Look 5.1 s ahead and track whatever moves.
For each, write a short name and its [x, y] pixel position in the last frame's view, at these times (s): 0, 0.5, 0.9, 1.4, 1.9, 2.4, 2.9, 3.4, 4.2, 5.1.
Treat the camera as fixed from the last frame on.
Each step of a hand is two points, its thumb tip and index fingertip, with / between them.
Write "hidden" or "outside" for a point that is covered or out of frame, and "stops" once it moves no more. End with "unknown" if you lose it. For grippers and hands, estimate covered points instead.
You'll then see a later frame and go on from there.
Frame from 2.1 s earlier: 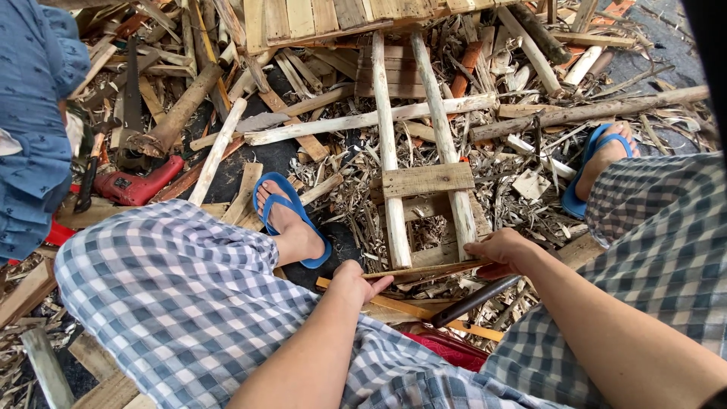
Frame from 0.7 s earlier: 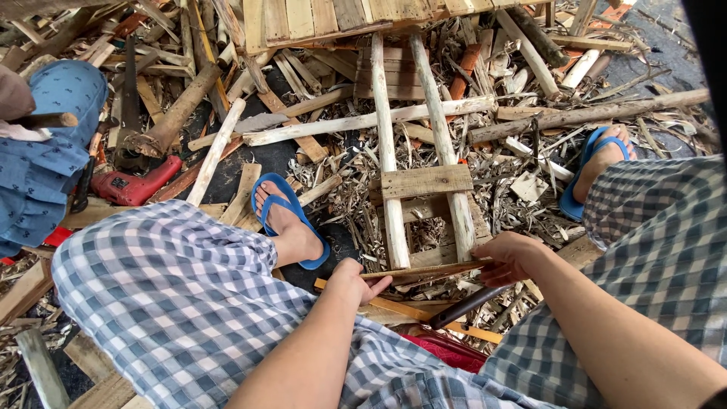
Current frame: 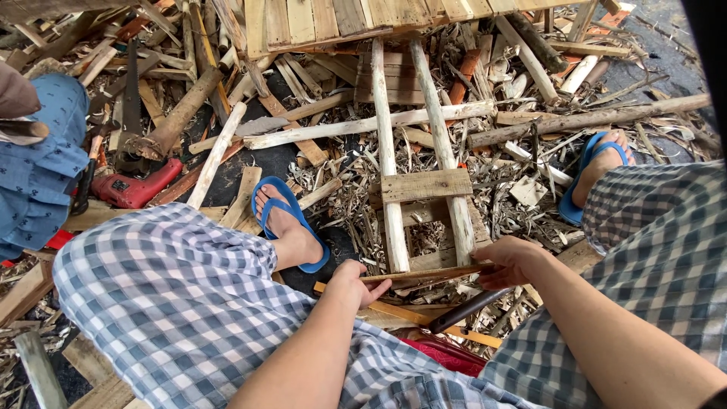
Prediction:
right hand: [474, 254]/[484, 260] [475, 255]/[485, 261] [477, 254]/[486, 259] [476, 253]/[488, 255] [478, 256]/[490, 256] [477, 256]/[485, 257] [488, 223]/[504, 219] [491, 196]/[518, 163] [478, 248]/[490, 251] [476, 255]/[484, 259]

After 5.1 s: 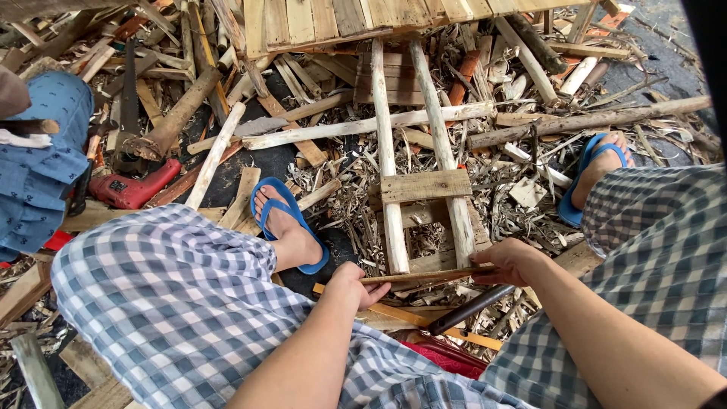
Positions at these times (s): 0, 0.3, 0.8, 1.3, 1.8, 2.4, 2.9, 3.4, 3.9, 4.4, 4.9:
right hand: [473, 255]/[482, 259] [472, 255]/[481, 260] [473, 256]/[480, 260] [467, 252]/[480, 255] [473, 236]/[490, 242] [498, 186]/[508, 177] [508, 182]/[532, 150] [486, 247]/[501, 256] [463, 248]/[479, 250] stops

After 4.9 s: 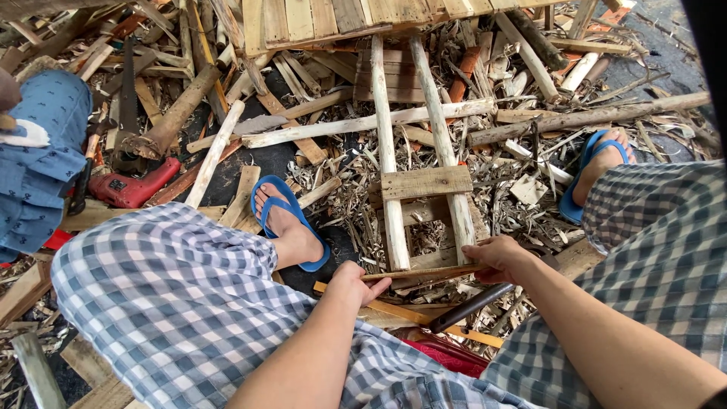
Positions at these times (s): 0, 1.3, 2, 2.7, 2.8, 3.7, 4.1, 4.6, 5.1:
right hand: [463, 250]/[477, 251] [488, 260]/[486, 259] [490, 260]/[483, 254] [486, 262]/[480, 256] [486, 262]/[481, 256] [485, 262]/[486, 266] [483, 263]/[485, 269] [484, 262]/[484, 267] [485, 262]/[482, 262]

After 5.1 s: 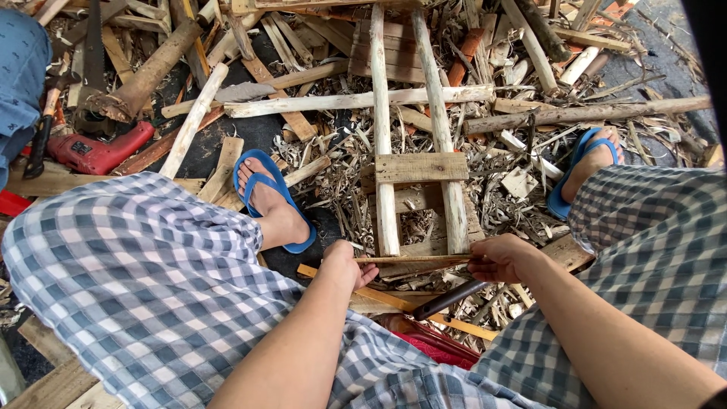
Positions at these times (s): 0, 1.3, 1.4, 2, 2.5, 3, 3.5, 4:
right hand: [475, 249]/[472, 249] [476, 250]/[473, 255] [476, 250]/[472, 257] [471, 253]/[475, 257] [458, 240]/[469, 245] [460, 242]/[472, 246] [458, 242]/[470, 247] [467, 238]/[481, 246]

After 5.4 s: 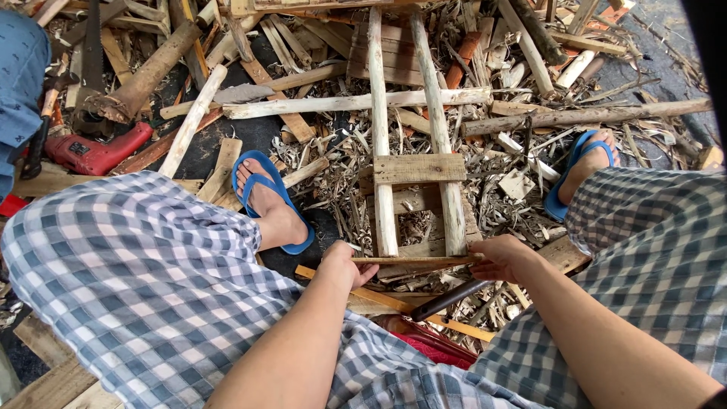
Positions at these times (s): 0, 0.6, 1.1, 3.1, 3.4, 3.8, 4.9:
thin wooden slat: [413, 260] [416, 261] [417, 262] outside [130, 319] [184, 285] hidden
left hand: [347, 251]/[355, 257] [349, 252]/[356, 261] [352, 253]/[357, 262] outside [110, 362]/[122, 330] [173, 292]/[181, 279] unknown
right hand: [472, 246]/[477, 250] [474, 248]/[476, 253] [476, 244]/[477, 250] [505, 238]/[500, 247] [500, 229]/[500, 237] [500, 219]/[501, 232] [503, 226]/[504, 229]

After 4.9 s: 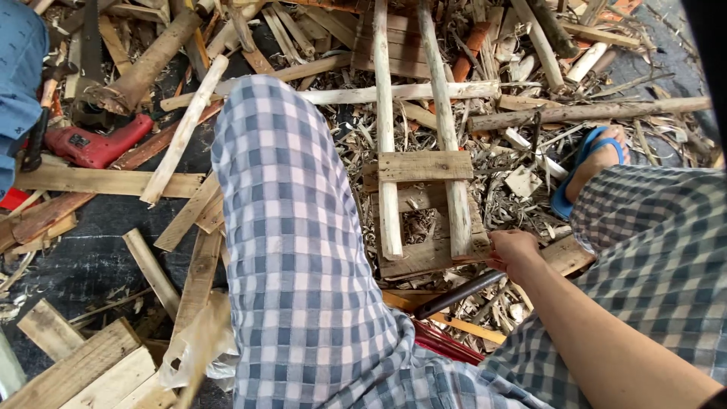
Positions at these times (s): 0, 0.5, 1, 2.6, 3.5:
clear plastic bag: [199, 357] [199, 357] [199, 357] [212, 339] [206, 271]
right hand: [493, 236]/[494, 239] [504, 238]/[513, 240] [507, 239]/[508, 242] [504, 238]/[501, 242] [530, 240]/[531, 241]

